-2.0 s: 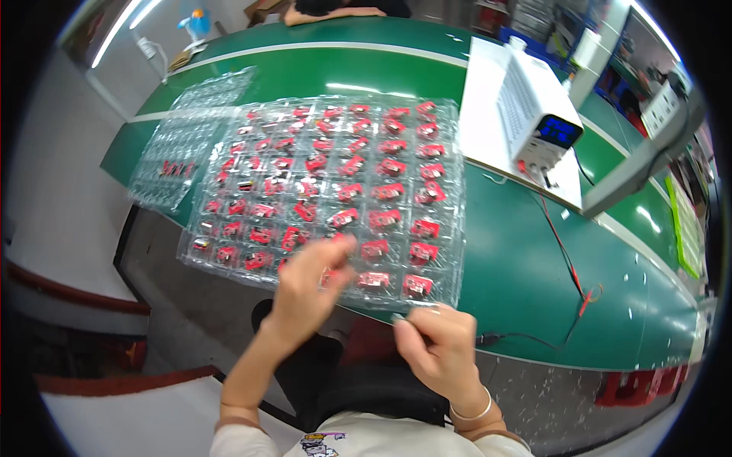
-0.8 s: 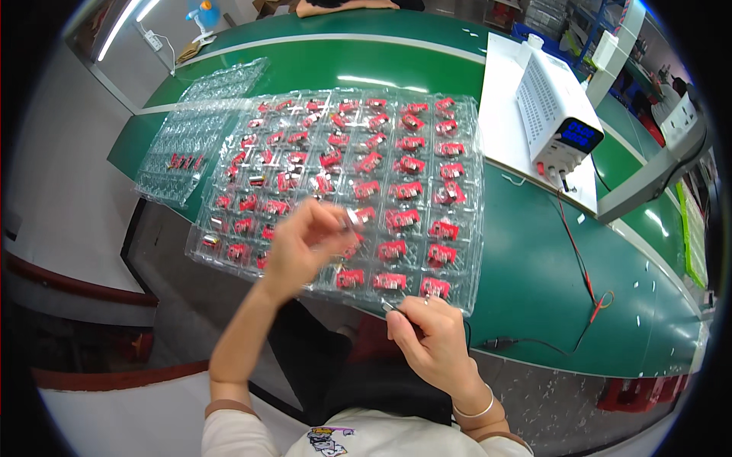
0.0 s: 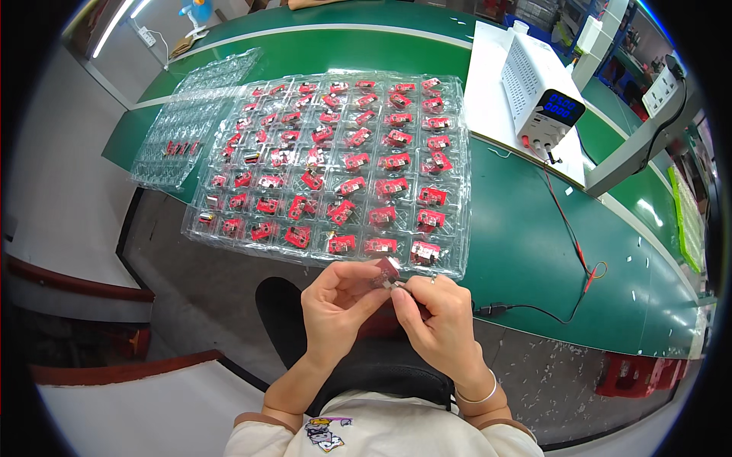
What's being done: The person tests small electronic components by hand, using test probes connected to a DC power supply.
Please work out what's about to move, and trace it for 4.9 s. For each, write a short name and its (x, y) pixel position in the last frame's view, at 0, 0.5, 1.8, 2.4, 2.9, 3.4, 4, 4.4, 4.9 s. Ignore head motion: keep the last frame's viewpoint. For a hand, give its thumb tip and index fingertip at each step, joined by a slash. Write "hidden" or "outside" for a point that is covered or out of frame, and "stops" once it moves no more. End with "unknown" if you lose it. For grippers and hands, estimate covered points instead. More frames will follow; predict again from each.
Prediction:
black USB test cable: (395, 286) (394, 283) (407, 285) (401, 280) (431, 296) (414, 264) (407, 267) (406, 272) (415, 278)
small red circuit board: (388, 268) (387, 266) (411, 267) (408, 269) (335, 197) (264, 105) (272, 103) stops
small red circuit board: (269, 119) (269, 119) (269, 119) (269, 119) (269, 119) (268, 121) (267, 122) (295, 126) (402, 267)
left hand: (383, 290)/(374, 268) (385, 286)/(373, 260) (396, 291)/(395, 250) (391, 292)/(396, 252) (344, 223)/(340, 189) (283, 103)/(269, 100) (269, 127)/(270, 119) (296, 143)/(299, 129) (394, 278)/(393, 249)
right hand: (393, 294)/(395, 293) (391, 294)/(393, 287) (396, 282)/(418, 303) (391, 283)/(409, 299) (417, 296)/(439, 311) (409, 268)/(425, 284) (398, 271)/(412, 285) (402, 276)/(407, 289) (407, 282)/(409, 297)

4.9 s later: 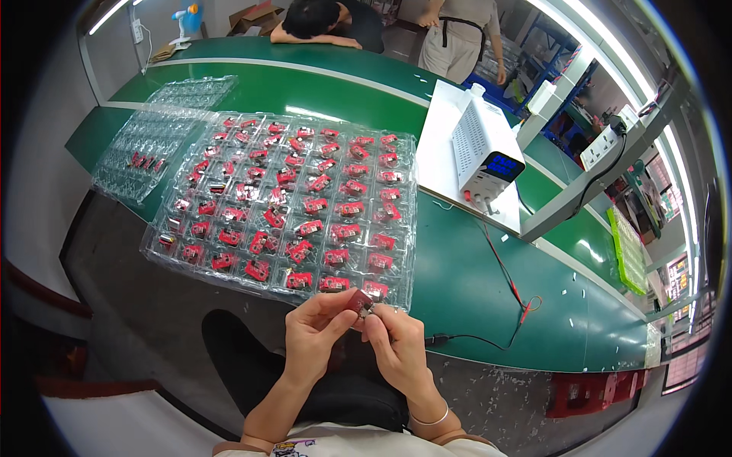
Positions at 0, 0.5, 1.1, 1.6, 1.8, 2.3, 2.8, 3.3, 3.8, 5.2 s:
black USB test cable: (369, 314) (361, 319) (370, 324) (365, 328) (362, 327) (358, 322) (360, 323) (365, 323) (356, 319) (380, 303)
small red circuit board: (360, 303) (349, 305) (357, 307) (354, 312) (355, 313) (353, 312) (354, 317) (357, 312) (352, 311) (233, 153)
left hand: (351, 314)/(349, 289) (342, 316)/(342, 294) (346, 316)/(348, 292) (344, 323)/(345, 299) (342, 323)/(342, 299) (345, 329)/(339, 300) (356, 338)/(344, 292) (354, 330)/(349, 289) (348, 328)/(342, 289) (227, 156)/(225, 147)
right hand: (362, 317)/(364, 331) (362, 325)/(363, 330) (366, 329)/(366, 331) (365, 334)/(372, 342) (361, 332)/(372, 343) (360, 325)/(371, 342) (360, 325)/(371, 340) (359, 327)/(369, 337) (352, 327)/(364, 336) (375, 311)/(385, 325)

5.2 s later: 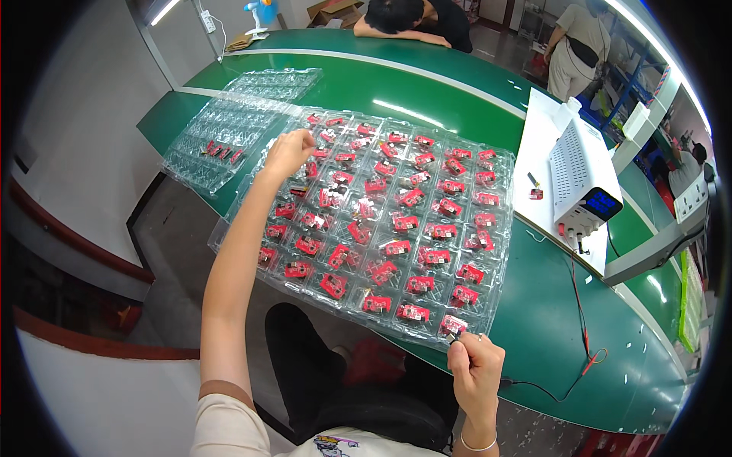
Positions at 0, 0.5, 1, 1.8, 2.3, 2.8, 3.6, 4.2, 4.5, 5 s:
black USB test cable: (455, 338) (442, 344) (419, 346) (417, 355) (424, 352) (430, 349) (427, 345) (433, 350) (442, 341) (415, 343)
small red circuit board: (311, 170) (296, 168) (416, 328) (418, 340) (424, 342) (435, 342) (432, 343) (303, 164) (311, 175) (311, 175)
small red circuit board: (299, 190) (299, 190) (299, 190) (299, 190) (299, 190) (299, 190) (299, 190) (299, 190) (300, 189) (342, 246)
left hand: (311, 152)/(308, 142) (298, 170)/(299, 159) (402, 331)/(405, 311) (404, 345)/(406, 321) (412, 356)/(413, 320) (418, 354)/(424, 313) (412, 351)/(427, 315) (303, 173)/(307, 153) (294, 180)/(302, 169) (339, 252)/(340, 235)
right hand: (449, 346)/(455, 362) (436, 350)/(439, 364) (415, 353)/(424, 364) (420, 361)/(425, 373) (420, 357)/(431, 375) (425, 352)/(436, 371) (419, 350)/(430, 364) (430, 357)/(440, 371) (435, 349)/(444, 363) (412, 350)/(417, 364)

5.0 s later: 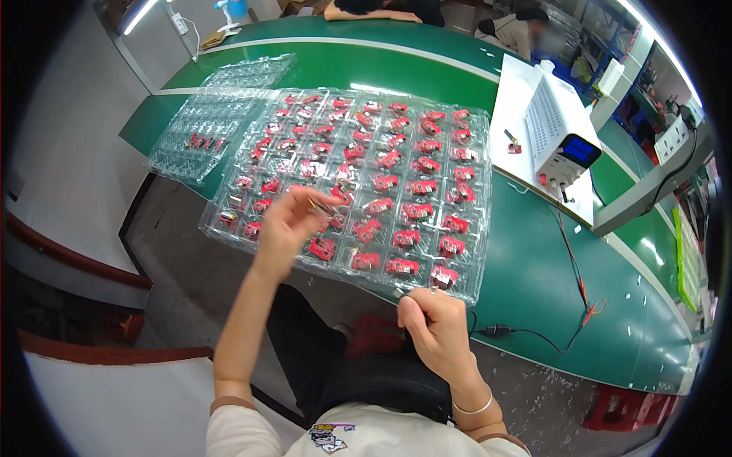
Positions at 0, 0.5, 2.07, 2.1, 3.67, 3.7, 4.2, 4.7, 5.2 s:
black USB test cable: (404, 294) (401, 316) (411, 312) (409, 312) (447, 319) (445, 316) (427, 300) (412, 301) (410, 300)
small red circuit board: (321, 207) (386, 307) (405, 304) (405, 303) (334, 219) (317, 201) (266, 155) (276, 163) (276, 163)
small red circuit board: (270, 185) (270, 185) (270, 185) (270, 185) (270, 185) (270, 185) (270, 185) (261, 185) (394, 279)
left hand: (320, 215)/(319, 198) (391, 304)/(379, 301) (399, 330)/(388, 274) (401, 329)/(394, 275) (351, 243)/(345, 212) (332, 222)/(323, 191) (267, 166)/(275, 145) (259, 191)/(262, 181) (378, 272)/(385, 246)
right hand: (401, 301)/(409, 316) (409, 314)/(405, 343) (409, 314)/(423, 331) (409, 314)/(424, 331) (431, 322)/(444, 338) (434, 320)/(447, 336) (429, 303)/(442, 322) (415, 307)/(427, 323) (410, 308)/(413, 320)

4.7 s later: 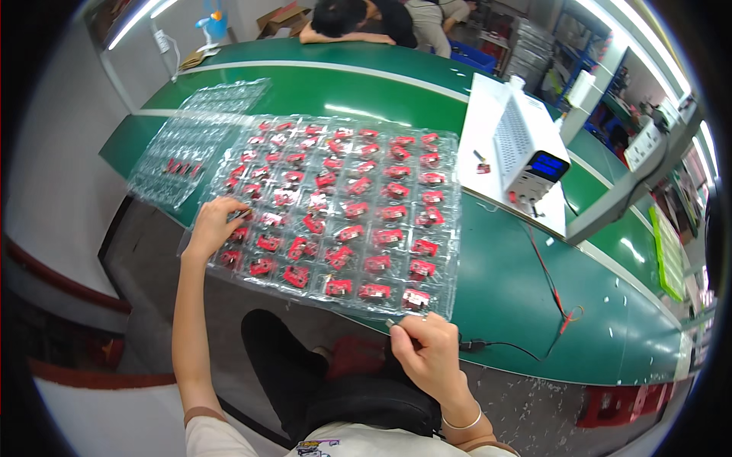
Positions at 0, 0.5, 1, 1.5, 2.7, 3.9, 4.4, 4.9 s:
black USB test cable: (391, 324) (389, 324) (399, 327) (395, 339) (401, 335) (400, 335) (434, 340) (410, 332)
small red circuit board: (244, 213) (372, 306) (391, 321) (386, 338) (406, 331) (398, 327) (344, 285) (254, 220)
left hand: (241, 216)/(244, 207) (358, 298)/(364, 272) (378, 319)/(388, 290) (385, 340)/(376, 335) (399, 348)/(391, 324) (395, 341)/(402, 308) (361, 303)/(348, 265) (271, 226)/(251, 212)
right hand: (394, 330)/(406, 345) (389, 331)/(393, 343) (400, 333)/(402, 346) (400, 341)/(401, 363) (403, 338)/(408, 353) (396, 337)/(413, 353) (427, 347)/(441, 361) (410, 338)/(420, 350)

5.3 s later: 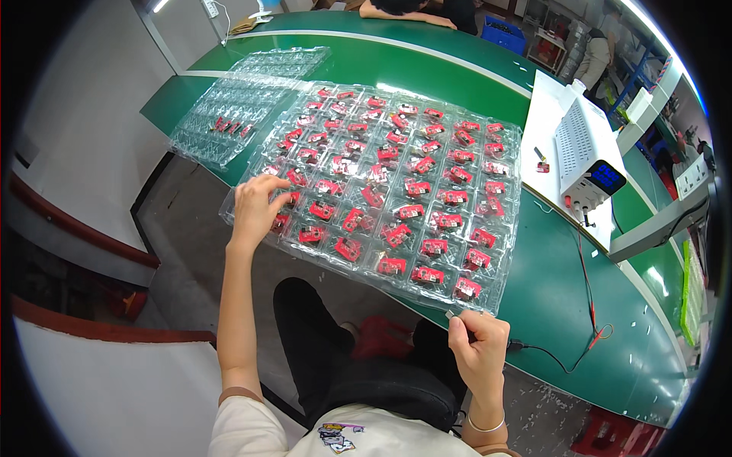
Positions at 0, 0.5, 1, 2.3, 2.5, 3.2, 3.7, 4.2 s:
black USB test cable: (451, 315) (417, 311) (429, 304) (430, 303) (434, 304) (433, 305) (429, 307) (499, 341)
small red circuit board: (286, 200) (361, 231) (439, 290) (448, 295) (451, 296) (445, 300) (439, 301) (432, 299)
left hand: (286, 194)/(279, 184) (348, 250)/(348, 227) (425, 306)/(424, 274) (435, 313)/(431, 278) (435, 312)/(433, 271) (430, 314)/(435, 281) (426, 315)/(431, 281) (422, 311)/(425, 279)
right hand: (447, 323)/(455, 336) (418, 319)/(424, 331) (433, 314)/(436, 329) (445, 309)/(444, 323) (447, 310)/(448, 322) (442, 311)/(444, 319) (438, 313)/(441, 317) (535, 205)/(538, 186)

